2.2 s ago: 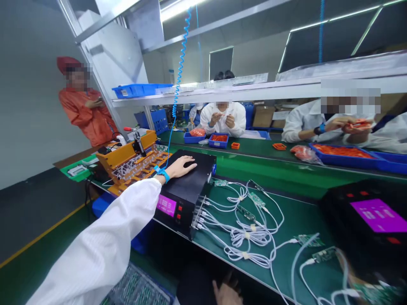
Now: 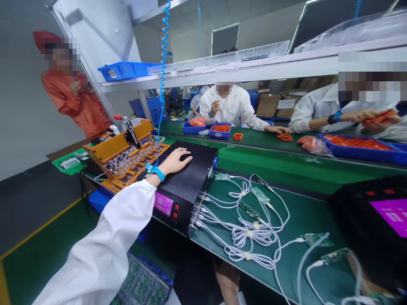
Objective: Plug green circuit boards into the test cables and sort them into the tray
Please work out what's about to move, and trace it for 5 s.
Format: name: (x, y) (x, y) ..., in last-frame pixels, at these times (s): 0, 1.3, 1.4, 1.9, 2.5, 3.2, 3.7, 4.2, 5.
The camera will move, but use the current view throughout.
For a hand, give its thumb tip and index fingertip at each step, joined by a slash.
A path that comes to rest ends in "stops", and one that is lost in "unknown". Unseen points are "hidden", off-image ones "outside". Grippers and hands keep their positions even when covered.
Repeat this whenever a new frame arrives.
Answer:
green circuit board: (249, 209) (249, 209) (249, 209) (249, 209) (244, 204) (246, 201) (257, 196) (275, 191) (265, 185)
left hand: (191, 158)/(190, 153) (191, 158)/(190, 154) (191, 158)/(190, 154) (190, 158)/(191, 154) (189, 165)/(190, 162) (248, 209)/(245, 200) (253, 211)/(248, 221) (275, 206)/(273, 207) (278, 198)/(271, 212)

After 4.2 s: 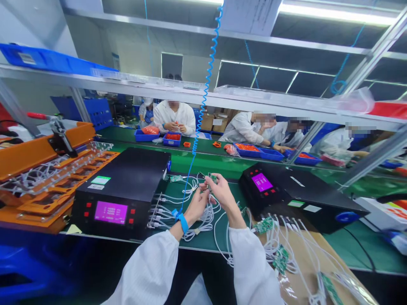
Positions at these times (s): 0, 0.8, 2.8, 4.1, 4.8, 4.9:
green circuit board: (207, 185) (206, 183) (217, 177) hidden hidden hidden
bunch of white test cables: (201, 216) (203, 216) hidden (203, 225) stops
right hand: (204, 175)/(208, 177) (198, 170)/(211, 176) (213, 174)/(216, 180) (202, 178)/(204, 175) stops

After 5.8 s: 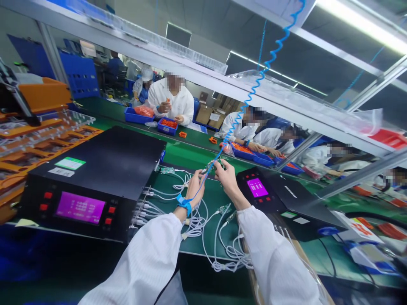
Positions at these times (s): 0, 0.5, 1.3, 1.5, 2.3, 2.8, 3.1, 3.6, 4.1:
green circuit board: (218, 165) (214, 168) (178, 165) (171, 164) hidden hidden (207, 166) (214, 173) (219, 195)
green circuit board: (218, 165) (214, 168) (178, 165) (171, 164) hidden hidden (207, 166) (214, 173) (220, 189)
green circuit board: (212, 165) (209, 166) (178, 164) (171, 164) hidden hidden (207, 166) (214, 171) (219, 186)
green circuit board: (167, 170) (167, 170) (167, 170) (165, 169) (184, 172) (208, 162) (200, 164) (212, 165) (213, 179)
bunch of white test cables: (193, 217) (193, 216) (186, 218) (182, 220) (187, 217) (189, 219) (189, 217) (188, 218) (191, 219)
left hand: (204, 174)/(204, 172) (204, 182)/(204, 185) (190, 199)/(190, 194) (186, 198)/(187, 192) (178, 175)/(183, 180) (184, 186)/(187, 193) (196, 173)/(198, 175) (197, 183)/(195, 193) (204, 182)/(203, 189)

